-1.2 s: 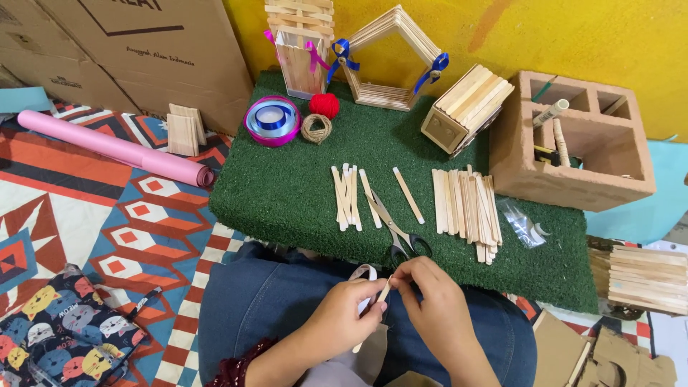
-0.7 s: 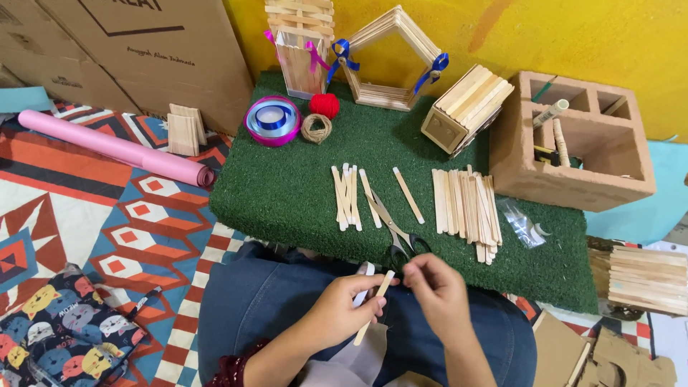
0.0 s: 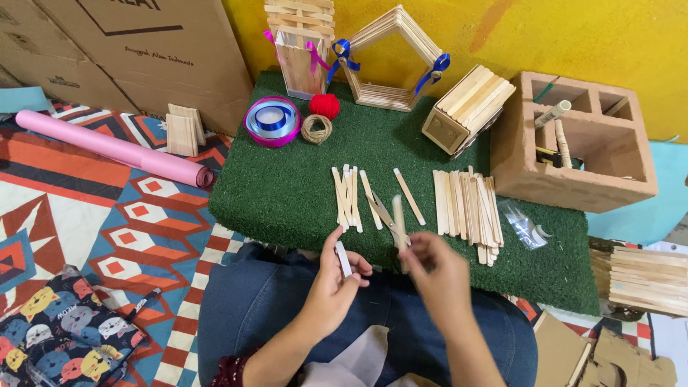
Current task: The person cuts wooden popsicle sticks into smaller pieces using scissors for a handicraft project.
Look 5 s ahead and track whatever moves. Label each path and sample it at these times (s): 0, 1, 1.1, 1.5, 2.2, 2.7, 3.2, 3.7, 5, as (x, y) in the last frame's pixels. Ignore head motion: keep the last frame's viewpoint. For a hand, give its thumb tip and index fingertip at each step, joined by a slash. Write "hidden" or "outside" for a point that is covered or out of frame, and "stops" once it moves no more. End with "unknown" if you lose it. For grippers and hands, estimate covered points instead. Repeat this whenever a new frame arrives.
black-handled scissors: (391, 226) (391, 226) (391, 226) (391, 226) (416, 230) (409, 295) (406, 299) (407, 300) (389, 229)
white tape roll: (343, 261) (348, 259) (348, 259) (366, 271) (355, 271) (363, 277) (366, 289) stops
wooden popsicle stick with taped tip: (400, 228) (404, 198) stops
left hand: (355, 278)/(342, 228) (356, 299)/(361, 240) (356, 300)/(362, 241) (361, 290)/(377, 263) (359, 272)/(362, 257) (362, 283)/(367, 266) (366, 296)/(375, 282) (369, 301)/(380, 282) (369, 285)/(374, 252)
right hand: (404, 258)/(408, 239) (366, 285)/(362, 266) (365, 287)/(364, 273) (380, 282)/(376, 262) (424, 255)/(422, 227) (406, 337)/(415, 297) (406, 345)/(412, 309) (404, 359)/(416, 299) (378, 263)/(380, 258)

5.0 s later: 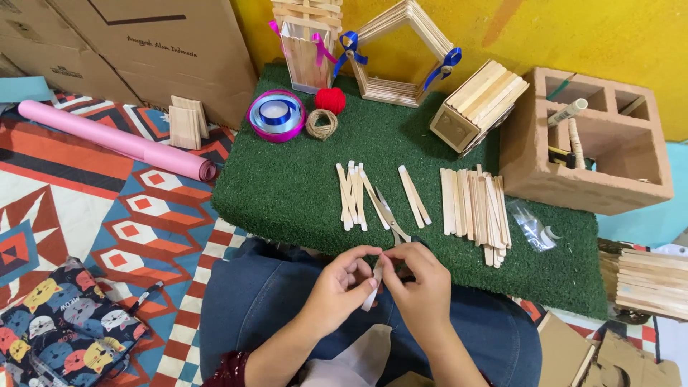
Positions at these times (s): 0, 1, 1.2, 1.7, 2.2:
white tape roll: (372, 286) (346, 263) stops
wooden popsicle stick with taped tip: (412, 199) (346, 255) (345, 258) (351, 280) (362, 299)
left hand: (374, 285)/(380, 252) (365, 265)/(367, 259) (362, 264)/(363, 258) (372, 278)/(368, 277) (379, 289)/(372, 288)
right hand: (384, 263)/(386, 259) (380, 283)/(378, 273) (396, 275)/(396, 270) (385, 275)/(386, 276) (385, 278)/(388, 279)

